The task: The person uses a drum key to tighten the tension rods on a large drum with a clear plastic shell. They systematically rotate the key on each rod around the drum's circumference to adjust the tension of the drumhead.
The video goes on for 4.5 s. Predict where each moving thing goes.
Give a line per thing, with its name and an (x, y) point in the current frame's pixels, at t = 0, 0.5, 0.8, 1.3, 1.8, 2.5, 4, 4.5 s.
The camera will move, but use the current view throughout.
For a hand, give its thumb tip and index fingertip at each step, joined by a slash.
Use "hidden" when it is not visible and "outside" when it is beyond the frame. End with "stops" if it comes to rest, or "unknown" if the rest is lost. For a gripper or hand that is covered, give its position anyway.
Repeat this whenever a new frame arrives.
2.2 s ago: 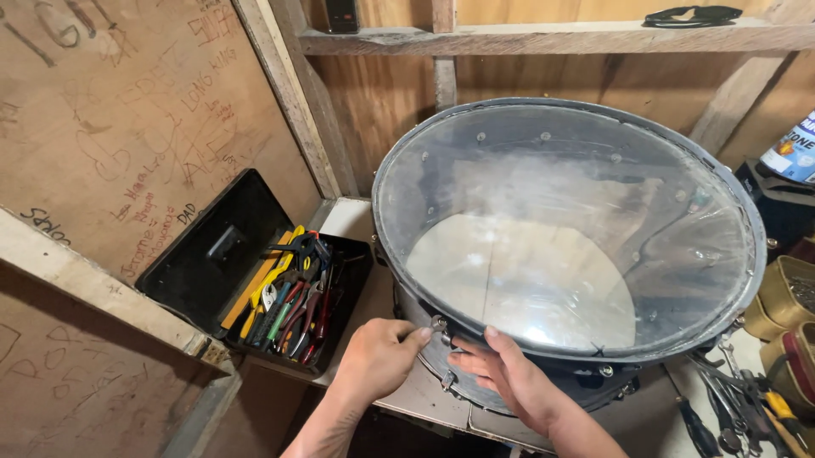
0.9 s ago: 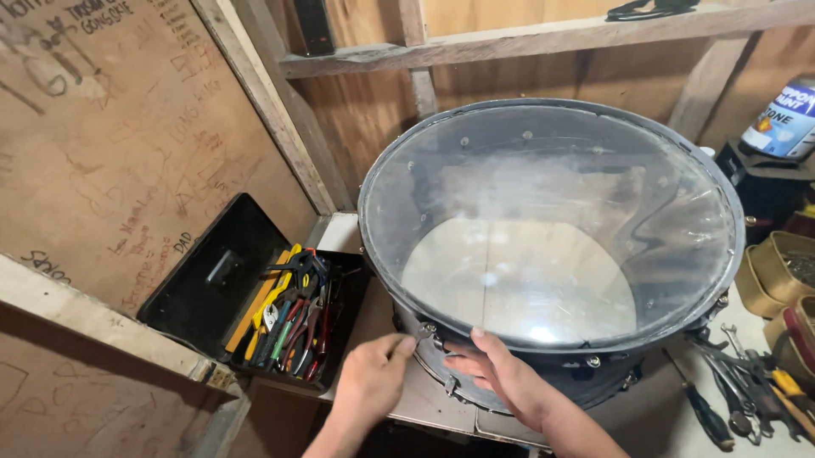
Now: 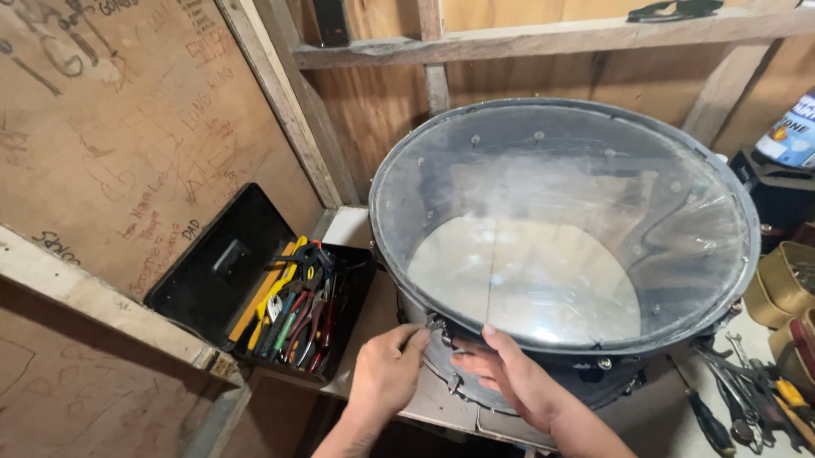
silver wrench: (410, 337) (412, 328) (487, 393) (410, 330) (471, 370) (410, 319) (424, 338) (424, 338)
left hand: (423, 332)/(421, 330) (428, 328)/(425, 328) (474, 354)/(474, 365) (425, 321)/(422, 326) (463, 344)/(467, 358) (428, 316)/(423, 319) (441, 335)/(439, 330) (442, 334)/(437, 332)

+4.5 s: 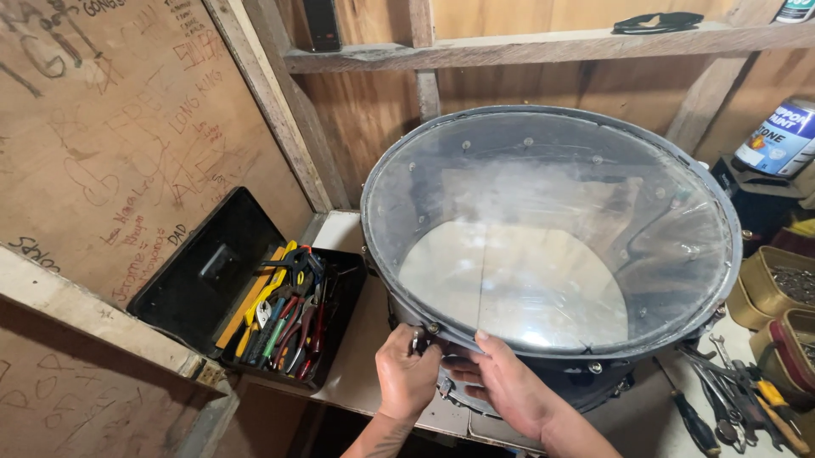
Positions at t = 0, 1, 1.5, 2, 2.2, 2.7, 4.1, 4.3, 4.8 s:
large drum with clear head: (550, 252) (546, 252) (551, 251) (551, 251) (558, 253) (599, 253) (543, 261) stops
left hand: (435, 342)/(430, 340) (434, 347)/(432, 336) (423, 351)/(427, 322) (427, 343)/(422, 332) (428, 344)/(429, 332) (443, 342)/(437, 333) stops
right hand: (484, 334)/(441, 350) (481, 334)/(442, 348) (485, 411)/(469, 402) outside/(600, 440) (646, 412)/(636, 404) (500, 417)/(488, 412) (474, 378)/(454, 355) (474, 373)/(465, 369) (473, 375)/(465, 369)

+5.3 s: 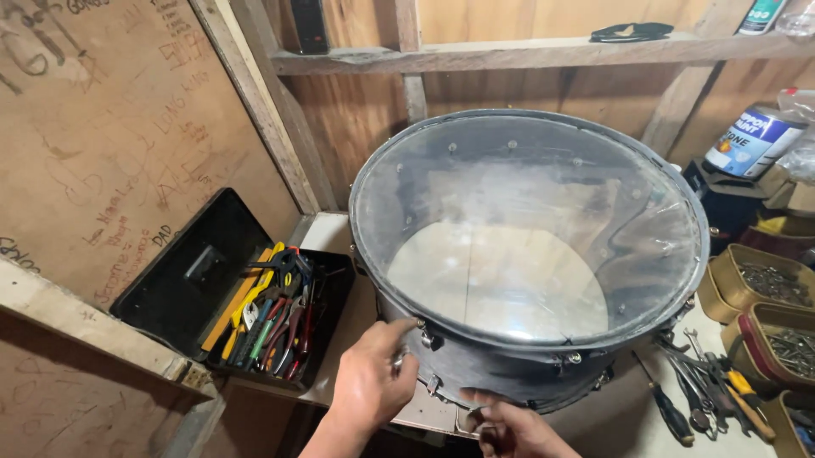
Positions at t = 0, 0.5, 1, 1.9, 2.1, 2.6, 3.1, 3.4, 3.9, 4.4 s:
large drum with clear head: (527, 253) (527, 253) (527, 253) (530, 251) (533, 249) (535, 252) (541, 250) (544, 250) (534, 248) (554, 245)
silver wrench: (396, 365) (400, 350) (405, 350) (378, 337) (393, 341) (368, 334) (393, 345) (395, 346) (374, 350) (391, 346)
metal tension rod: (420, 324) (416, 329) (416, 328) (408, 325) (412, 325) (412, 326) (413, 326) (409, 329) (403, 331) hidden
left hand: (409, 350)/(410, 319) (425, 348)/(415, 337) (420, 342)/(413, 337) (398, 335)/(401, 330) (416, 337)/(413, 332) (390, 327)/(391, 321) (418, 341)/(409, 335) (420, 340)/(408, 332) (375, 321)/(383, 331) (409, 315)/(409, 334)
right hand: (486, 411)/(465, 398) (499, 430)/(478, 422) (542, 437)/(524, 424) (639, 379)/(604, 371) (631, 386)/(599, 375) (646, 367)/(614, 362) (655, 369)/(622, 363) (659, 365)/(627, 364) (671, 353)/(641, 354) (694, 281)/(688, 305)

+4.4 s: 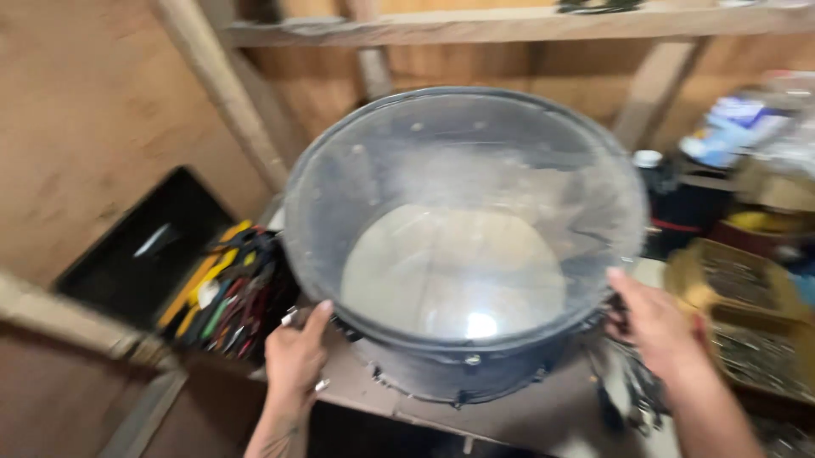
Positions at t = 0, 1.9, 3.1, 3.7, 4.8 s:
large drum with clear head: (463, 239) (403, 247) (402, 247) (407, 245) (419, 248)
silver wrench: (301, 338) (324, 400) (275, 331) (320, 354) (291, 336)
metal tension rod: (472, 360) (329, 344) (301, 337) (331, 339) (316, 336)
left hand: (322, 308)/(322, 327) (320, 399)/(330, 387) (288, 340)/(302, 326) (319, 360)/(317, 354) (301, 342)/(305, 331)
right hand: (617, 277)/(611, 301) (339, 367)/(335, 372) (374, 335)/(331, 351) (365, 342)/(336, 345) (370, 344)/(338, 350)

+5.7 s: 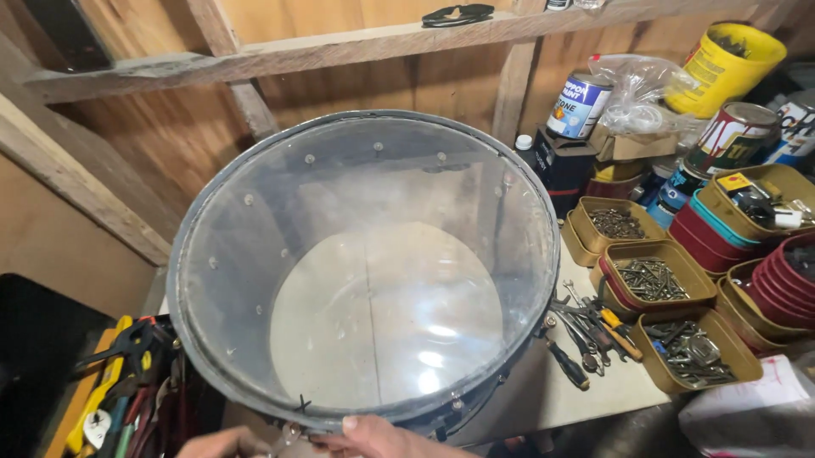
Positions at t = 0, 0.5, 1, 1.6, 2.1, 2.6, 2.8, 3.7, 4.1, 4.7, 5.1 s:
large drum with clear head: (364, 277) (367, 274) (366, 276) (390, 278) (391, 278) stops
silver wrench: hidden hidden (353, 443) outside (250, 441) outside (347, 455) (252, 433) (342, 443) (258, 454) (262, 454)
metal tension rod: hidden hidden (310, 419) (292, 419) (288, 427) (300, 424) (301, 419) (291, 421) (298, 420) (294, 420) (291, 422)
right hand: (349, 415)/(306, 417) (362, 412)/(340, 398) (366, 409)/(338, 430) (354, 402)/(319, 423) (354, 403)/(318, 423) (356, 404)/(320, 427) (354, 407)/(319, 430) (354, 402)/(318, 425) (356, 403)/(330, 433) (353, 402)/(315, 422) (354, 401)/(316, 425)

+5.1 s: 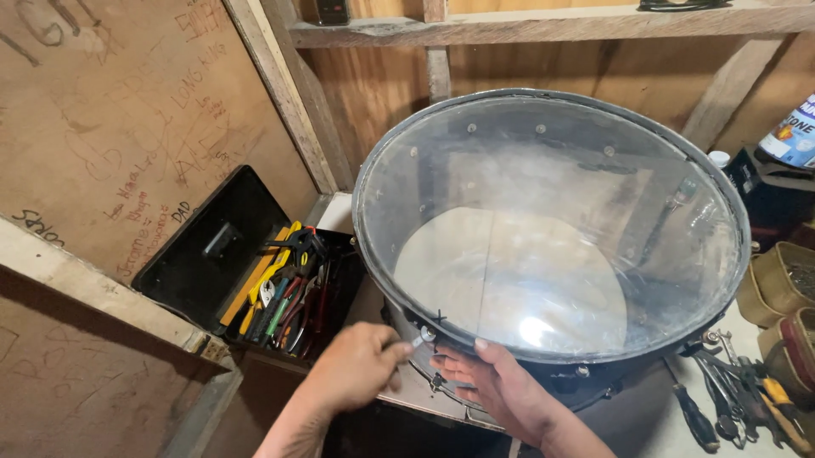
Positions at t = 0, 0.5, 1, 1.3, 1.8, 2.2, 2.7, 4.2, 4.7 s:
silver wrench: (401, 349) (449, 395) (399, 335) (404, 364) (440, 399) (394, 347) (427, 391) (462, 377) (432, 352)
left hand: (411, 347)/(404, 359) (452, 369)/(453, 376) (404, 331)/(400, 328) (410, 357)/(409, 367) (440, 377)/(443, 381) (397, 345)/(395, 345) (436, 367)/(431, 379) (459, 355)/(461, 363) (441, 355)/(443, 345)

